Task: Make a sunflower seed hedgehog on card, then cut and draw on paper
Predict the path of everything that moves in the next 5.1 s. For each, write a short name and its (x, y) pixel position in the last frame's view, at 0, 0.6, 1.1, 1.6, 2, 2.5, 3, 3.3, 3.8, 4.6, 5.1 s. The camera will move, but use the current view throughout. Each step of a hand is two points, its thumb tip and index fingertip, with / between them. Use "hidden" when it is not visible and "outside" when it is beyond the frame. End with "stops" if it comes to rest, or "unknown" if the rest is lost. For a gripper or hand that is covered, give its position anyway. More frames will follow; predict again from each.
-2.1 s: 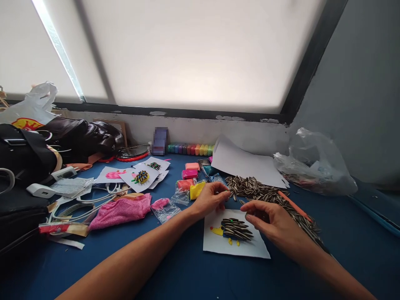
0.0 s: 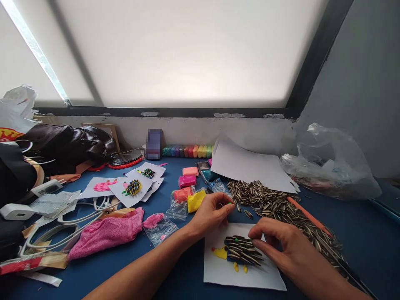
right hand: (253, 238)/(250, 246) (248, 234)/(248, 247) (250, 235)/(248, 247) (249, 237)/(249, 249) (256, 233)/(244, 236) (251, 235)/(247, 241) (250, 234)/(250, 245) (251, 232)/(251, 245) (251, 237)/(251, 247) (248, 236)/(249, 247) (254, 237)/(246, 242)

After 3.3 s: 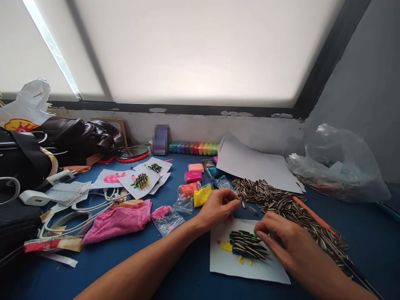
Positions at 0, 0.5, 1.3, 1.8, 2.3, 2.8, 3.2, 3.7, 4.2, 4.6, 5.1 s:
left hand: (243, 202)/(240, 203) (242, 203)/(239, 204) (242, 202)/(239, 203) (242, 202)/(239, 204) (242, 202)/(239, 204) (242, 203)/(239, 204) (242, 202)/(239, 204) (242, 202)/(239, 204) (240, 193)/(240, 198) (263, 204)/(249, 217) (275, 216)/(261, 232)
right hand: (257, 228)/(257, 240) (257, 233)/(256, 242) (254, 231)/(254, 242) (260, 232)/(251, 237) (258, 223)/(263, 241) (257, 228)/(254, 233) (256, 232)/(252, 239) (255, 232)/(250, 240) (260, 222)/(258, 232) (264, 217)/(261, 214) (265, 223)/(261, 226)

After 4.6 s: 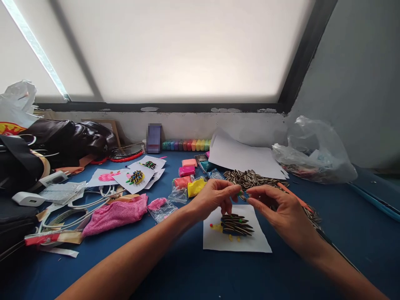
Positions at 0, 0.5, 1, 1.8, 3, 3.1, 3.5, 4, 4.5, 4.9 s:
left hand: (246, 185)/(237, 199) (255, 194)/(246, 210) (256, 195)/(247, 208) (260, 197)/(249, 207) (232, 183)/(236, 183) (228, 182)/(232, 180) (216, 179)/(217, 179) (216, 181)/(217, 181) (222, 178)/(223, 179) (223, 181)/(223, 178)
right hand: (248, 197)/(246, 196) (249, 202)/(246, 205) (253, 201)/(246, 202) (255, 202)/(253, 206) (262, 200)/(262, 208) (260, 199)/(260, 208) (249, 197)/(263, 219) (247, 202)/(244, 204) (244, 203)/(251, 210) (244, 203)/(248, 210)

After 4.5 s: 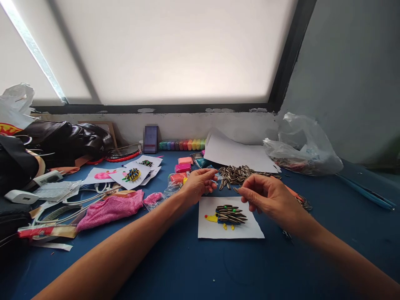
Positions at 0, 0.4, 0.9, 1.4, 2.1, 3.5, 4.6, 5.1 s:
left hand: (216, 170)/(217, 172) (217, 174)/(217, 172) (218, 171)/(218, 176) (219, 172)/(218, 177) (219, 171)/(218, 176) (219, 172)/(218, 176) (222, 165)/(217, 170) (247, 183)/(240, 188)
right hand: (236, 188)/(243, 196) (236, 188)/(240, 196) (234, 194)/(240, 207) (232, 208)/(239, 214) (233, 202)/(236, 212) (231, 213)/(230, 220) (240, 195)/(238, 202) (241, 188)/(239, 186)

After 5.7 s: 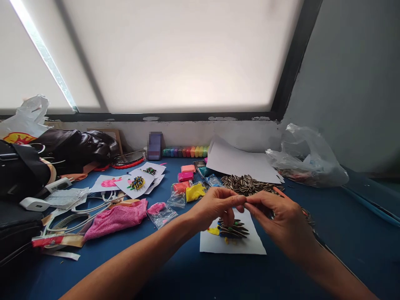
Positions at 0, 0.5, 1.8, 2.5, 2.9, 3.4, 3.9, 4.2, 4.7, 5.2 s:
small green clay ball: hidden (249, 202) hidden hidden hidden hidden hidden (244, 224) hidden hidden
left hand: (249, 197)/(244, 209) (250, 197)/(242, 208) (222, 181)/(222, 186) (223, 184)/(220, 188) (225, 186)/(223, 192) (220, 189)/(218, 194) (219, 194)/(219, 196) stops
right hand: (246, 204)/(242, 208) (251, 204)/(249, 210) (243, 202)/(245, 216) (242, 211)/(259, 227) (244, 217)/(241, 222) (246, 220)/(242, 226) (243, 220)/(239, 224) (244, 223)/(243, 228) (243, 226)/(239, 232) (242, 224)/(236, 231)

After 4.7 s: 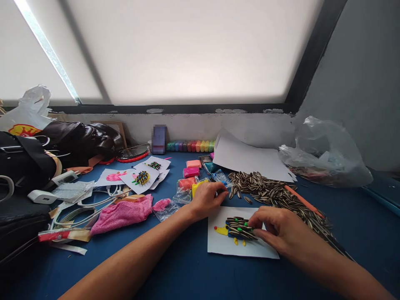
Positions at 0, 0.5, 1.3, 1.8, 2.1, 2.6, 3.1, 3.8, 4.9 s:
right hand: (254, 228)/(249, 234) (253, 227)/(247, 233) (252, 225)/(251, 234) (256, 217)/(255, 226) (264, 224)/(259, 232) (264, 230)/(257, 237) (263, 229)/(254, 238) (252, 228)/(257, 237) (254, 215)/(252, 223)

